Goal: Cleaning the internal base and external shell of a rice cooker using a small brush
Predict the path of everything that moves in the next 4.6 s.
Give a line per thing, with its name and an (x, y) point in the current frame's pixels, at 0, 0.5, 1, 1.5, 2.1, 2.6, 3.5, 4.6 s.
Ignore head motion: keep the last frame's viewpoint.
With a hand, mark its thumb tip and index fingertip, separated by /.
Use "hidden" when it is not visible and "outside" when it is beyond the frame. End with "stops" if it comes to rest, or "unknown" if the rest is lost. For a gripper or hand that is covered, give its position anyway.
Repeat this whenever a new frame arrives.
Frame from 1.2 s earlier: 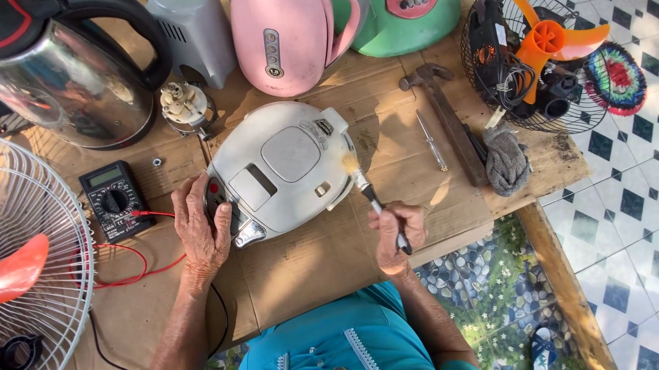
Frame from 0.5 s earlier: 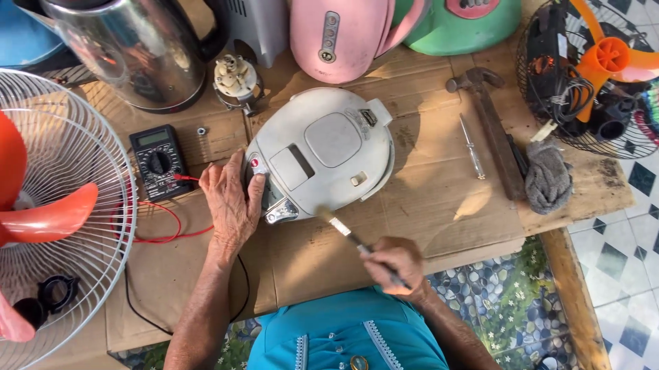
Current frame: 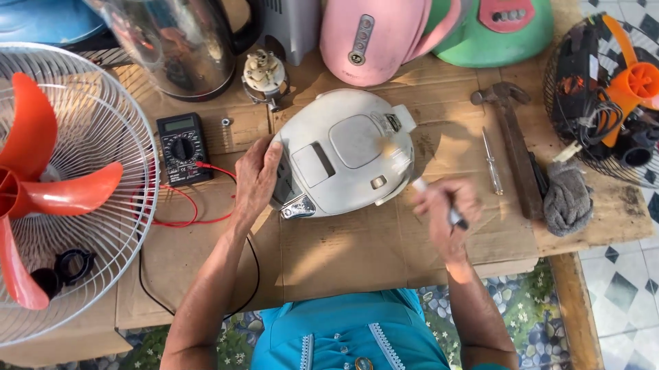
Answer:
white rice cooker: (342, 153) (367, 152) (371, 161) (374, 163) (356, 163) (366, 164) (362, 160) (354, 160)
small paintbrush with black and grey handle: (430, 193) (394, 171) (508, 155) (494, 148) (370, 156) (501, 164) (418, 207) hidden
left hand: (275, 141)/(278, 136) (318, 138)/(313, 110) (316, 169)/(302, 127) (316, 183)/(308, 137) (304, 177)/(300, 135) (298, 175)/(294, 136) (288, 172)/(288, 132) (273, 166)/(269, 133)
right hand: (432, 182)/(432, 188) (404, 161)/(407, 165) (533, 147)/(525, 154) (523, 127)/(518, 131) (351, 141)/(368, 152) (517, 151)/(514, 159) (435, 197)/(431, 193) (415, 176)/(418, 144)

